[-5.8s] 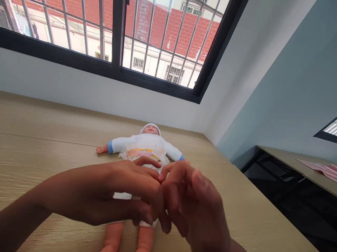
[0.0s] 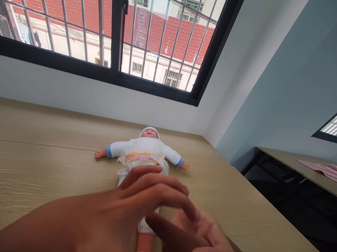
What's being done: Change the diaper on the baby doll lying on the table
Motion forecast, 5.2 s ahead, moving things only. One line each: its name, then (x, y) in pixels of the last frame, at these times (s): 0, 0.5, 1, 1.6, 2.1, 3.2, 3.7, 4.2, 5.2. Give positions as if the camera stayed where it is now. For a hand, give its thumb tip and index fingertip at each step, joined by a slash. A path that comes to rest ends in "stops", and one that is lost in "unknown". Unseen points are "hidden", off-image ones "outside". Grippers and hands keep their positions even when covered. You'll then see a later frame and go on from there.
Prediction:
white diaper with orange print: (143, 162) (143, 162) (143, 162) (143, 162) (143, 162) (123, 168) (127, 167) (130, 167) (124, 168)
left hand: (148, 216)/(174, 191) (150, 164)/(149, 171) (146, 152)/(142, 154) (134, 164)/(123, 157) (139, 157)/(130, 155) unknown

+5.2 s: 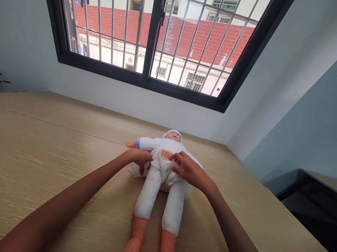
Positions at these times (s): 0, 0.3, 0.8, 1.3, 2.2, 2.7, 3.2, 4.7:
right hand: (174, 168)/(171, 163) (172, 166)/(166, 162) (145, 162)/(145, 160) (154, 153)/(157, 155) (156, 148)/(160, 152) (159, 148)/(161, 148) (147, 158)/(145, 157) (185, 162)/(182, 155)

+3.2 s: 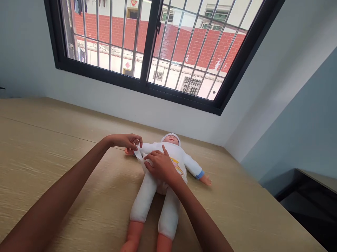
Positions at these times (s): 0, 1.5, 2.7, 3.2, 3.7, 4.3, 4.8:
left hand: (140, 151)/(140, 150) (170, 158)/(168, 157) (166, 160)/(165, 157) (170, 156)/(166, 158) (169, 159)/(165, 160) (171, 151)/(166, 152) (178, 136)/(179, 137)
right hand: (146, 163)/(144, 162) (183, 166)/(181, 159) (182, 169)/(181, 166) (180, 164)/(180, 162) (176, 165)/(177, 163) (175, 159)/(179, 157) (154, 186)/(167, 180)

